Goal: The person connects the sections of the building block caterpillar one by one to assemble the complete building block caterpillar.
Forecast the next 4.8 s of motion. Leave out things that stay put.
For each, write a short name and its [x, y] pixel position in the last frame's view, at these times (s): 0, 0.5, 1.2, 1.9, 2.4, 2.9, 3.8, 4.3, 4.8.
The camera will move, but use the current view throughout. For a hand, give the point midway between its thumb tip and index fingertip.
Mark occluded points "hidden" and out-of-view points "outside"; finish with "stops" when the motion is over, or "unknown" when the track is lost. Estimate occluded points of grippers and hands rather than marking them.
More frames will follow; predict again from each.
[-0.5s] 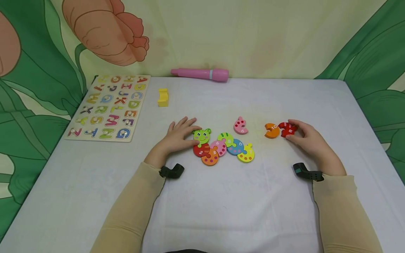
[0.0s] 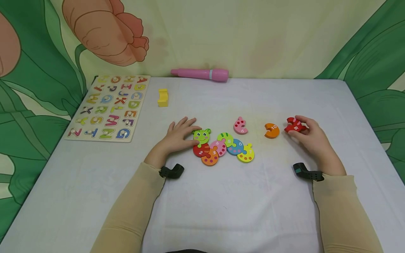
red striped caterpillar piece: [295, 126] [290, 126] [257, 138] [253, 143] stops
pink dotted caterpillar piece: [240, 126] [240, 126] [240, 126] [240, 126] [240, 126] [240, 126] [240, 128] [247, 129] [254, 134]
right hand: [296, 121] [292, 123] [262, 138] [257, 144] [256, 145] [254, 135] [240, 129] [246, 133] [248, 136]

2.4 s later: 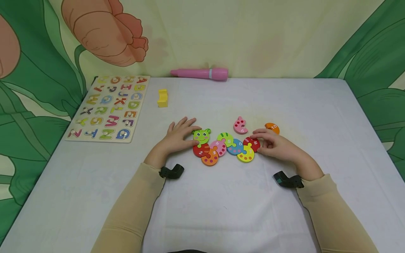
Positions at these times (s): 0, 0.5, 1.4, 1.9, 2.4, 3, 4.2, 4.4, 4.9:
pink dotted caterpillar piece: [240, 126] [240, 126] [240, 128] [247, 129] [254, 133] [261, 129] [259, 133] stops
right hand: [256, 145] [254, 135] [240, 129] [245, 133] [248, 135] [257, 129] [261, 133] [261, 134] [262, 137]

